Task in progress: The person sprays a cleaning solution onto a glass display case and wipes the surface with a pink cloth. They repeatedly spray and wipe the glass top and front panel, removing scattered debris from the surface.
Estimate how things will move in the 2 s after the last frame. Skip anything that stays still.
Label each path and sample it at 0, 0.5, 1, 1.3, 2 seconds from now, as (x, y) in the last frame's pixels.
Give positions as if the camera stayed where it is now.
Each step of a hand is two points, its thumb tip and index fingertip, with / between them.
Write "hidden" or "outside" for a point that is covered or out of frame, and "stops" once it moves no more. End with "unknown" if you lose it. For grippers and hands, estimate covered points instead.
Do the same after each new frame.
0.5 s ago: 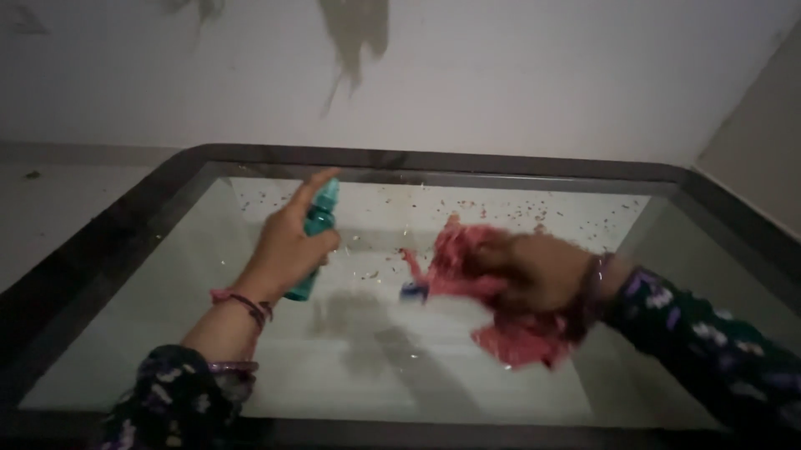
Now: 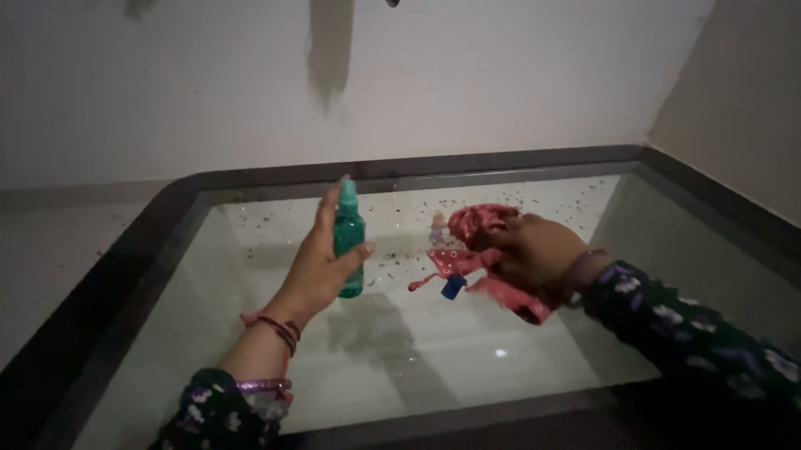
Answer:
teal spray bottle: (349, 241) (338, 248) (340, 250) (333, 250) (356, 261)
pink cleaning cloth: (486, 259) (454, 253) (425, 285) (508, 229) (504, 234)
left hand: (370, 244)/(341, 183) (357, 248)/(351, 176) (351, 255)/(359, 183) (350, 255)/(360, 192) (372, 265)/(387, 203)
right hand: (492, 263)/(485, 247) (450, 256)/(442, 240) (433, 295)/(418, 265) (503, 244)/(490, 219) (493, 230)/(498, 221)

